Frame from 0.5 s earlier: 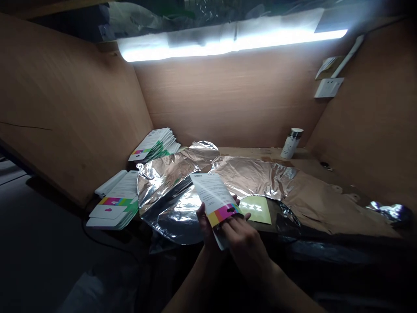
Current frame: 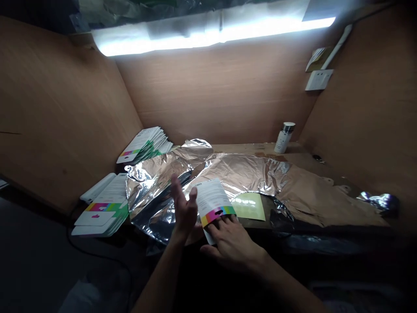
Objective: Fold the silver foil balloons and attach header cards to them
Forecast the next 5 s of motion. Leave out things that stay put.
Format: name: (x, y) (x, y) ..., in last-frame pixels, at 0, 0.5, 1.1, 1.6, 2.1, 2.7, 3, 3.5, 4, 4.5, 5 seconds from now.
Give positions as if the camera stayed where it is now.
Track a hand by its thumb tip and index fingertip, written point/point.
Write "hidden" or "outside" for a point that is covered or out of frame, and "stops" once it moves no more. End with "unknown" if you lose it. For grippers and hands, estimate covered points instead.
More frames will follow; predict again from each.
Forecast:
white header card sleeve with colorful stripe: (216, 207) (211, 209) (209, 199) (206, 199) (210, 200) (217, 194) stops
left hand: (202, 186)/(199, 176) (223, 190)/(220, 177) (209, 226)/(208, 230) (204, 213)/(203, 222) (204, 213)/(209, 208) (216, 209)/(217, 201) (215, 210)/(217, 201) (216, 210)/(217, 201) (216, 210)/(217, 201) (217, 213)/(220, 204) (217, 213)/(220, 204)
right hand: (200, 248)/(205, 226) (225, 250)/(216, 228) (220, 217)/(222, 220) (220, 207)/(222, 206) (255, 204)/(249, 202) (257, 209)/(253, 211) (257, 210)/(254, 212) (256, 211)/(253, 214) (255, 207)/(255, 210) (227, 206)/(229, 210) (227, 208)/(228, 212)

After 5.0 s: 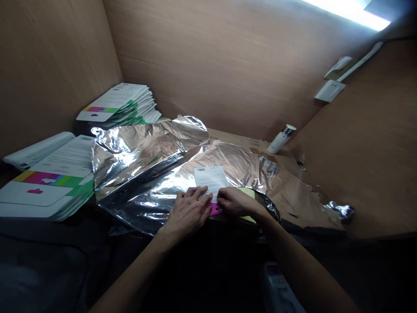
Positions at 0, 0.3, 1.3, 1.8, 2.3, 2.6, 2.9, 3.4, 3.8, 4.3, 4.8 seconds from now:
white header card sleeve with colorful stripe: (211, 186) (211, 186) (275, 264) outside (335, 306) (335, 306) (335, 306) (335, 306) (335, 306) hidden hidden
silver foil balloon: (225, 161) (225, 161) (225, 161) (225, 161) (225, 161) (248, 170) (254, 166) (270, 170) (266, 171) (237, 160) (234, 165)
left hand: (210, 206)/(214, 196) (210, 206)/(213, 197) (241, 280)/(240, 247) unknown
right hand: (221, 201)/(222, 206) (220, 201)/(221, 198) (338, 290)/(327, 283) outside (359, 309)/outside (328, 250)/(315, 243) (333, 251)/(322, 250) (363, 263)/(348, 275) (354, 268)/(345, 268) (321, 201)/(322, 181) (317, 183)/(307, 180)

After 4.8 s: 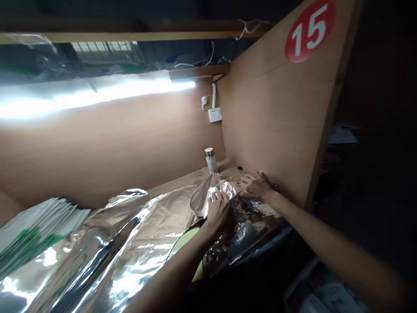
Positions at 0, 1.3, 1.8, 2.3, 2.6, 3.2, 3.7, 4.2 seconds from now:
silver foil balloon: (169, 222) (118, 263) outside outside outside outside outside outside
left hand: (230, 205)/(226, 197) (188, 234)/(182, 224) outside outside outside outside outside outside
right hand: (245, 186)/(240, 186) (192, 197)/(199, 197) (119, 259)/(110, 257) (135, 256)/(145, 251) (113, 248)/(114, 244) (79, 257)/(79, 254) (136, 263)/(140, 258) outside

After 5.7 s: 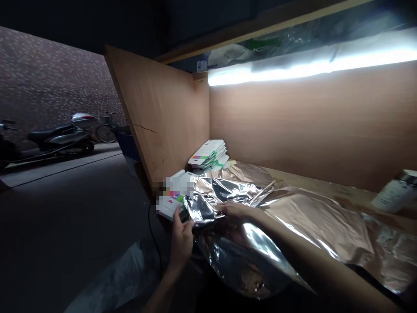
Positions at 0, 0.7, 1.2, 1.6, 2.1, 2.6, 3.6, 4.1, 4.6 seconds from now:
silver foil balloon: (218, 198) (238, 120) (274, 232) (286, 257) (265, 239) (256, 212) (264, 224) (276, 220) (271, 211)
left hand: (191, 221)/(182, 208) (242, 194)/(237, 186) (235, 189)/(234, 180) (248, 260)/(267, 257) (241, 254)/(242, 264) (242, 220)/(241, 201) (251, 265)/(261, 233) (246, 208)/(244, 222) (281, 233)/(286, 206)

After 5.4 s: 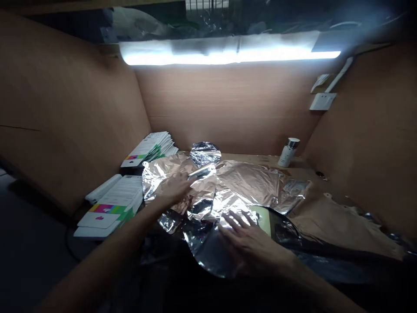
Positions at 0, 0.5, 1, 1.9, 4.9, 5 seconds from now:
silver foil balloon: (212, 217) (209, 225) (202, 203) (211, 208) (226, 254) (254, 246)
white header card sleeve with colorful stripe: (108, 208) (108, 208) (108, 208) hidden (207, 252) (203, 233)
left hand: (196, 195)/(198, 182) (193, 246)/(201, 229) (181, 212)/(180, 210) (191, 207)/(186, 215) (190, 249)/(217, 249) (182, 238)/(217, 225)
right hand: (231, 267)/(214, 229) (232, 239)/(228, 240) (219, 187)/(223, 191) (235, 203)/(240, 209) (236, 227)/(228, 223) (255, 224)/(243, 220)

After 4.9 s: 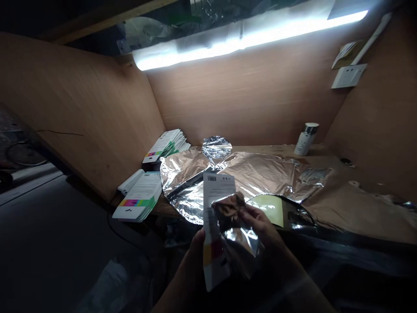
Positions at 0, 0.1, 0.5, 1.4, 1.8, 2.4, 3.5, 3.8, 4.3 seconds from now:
silver foil balloon: (236, 233) (263, 227) (273, 262) (253, 261) (250, 265) (238, 234) hidden hidden hidden
white header card sleeve with colorful stripe: (217, 228) (213, 211) (215, 202) (210, 198) (211, 199) (210, 196) (243, 208) (242, 205) (241, 196)
left hand: (202, 225)/(228, 228) (194, 215)/(227, 208) (201, 215)/(232, 192) (201, 208)/(224, 191) (206, 211)/(226, 190) (204, 201)/(226, 189) (254, 190)/(249, 180) (255, 191)/(251, 177) (240, 219)/(239, 222)
right hand: (244, 209)/(238, 207) (264, 207)/(253, 204) (258, 221)/(240, 219) (246, 234)/(251, 236) (242, 232)/(253, 232) (243, 240)/(241, 214) (236, 244)/(234, 220) (261, 241)/(249, 216) (255, 216)/(257, 220)

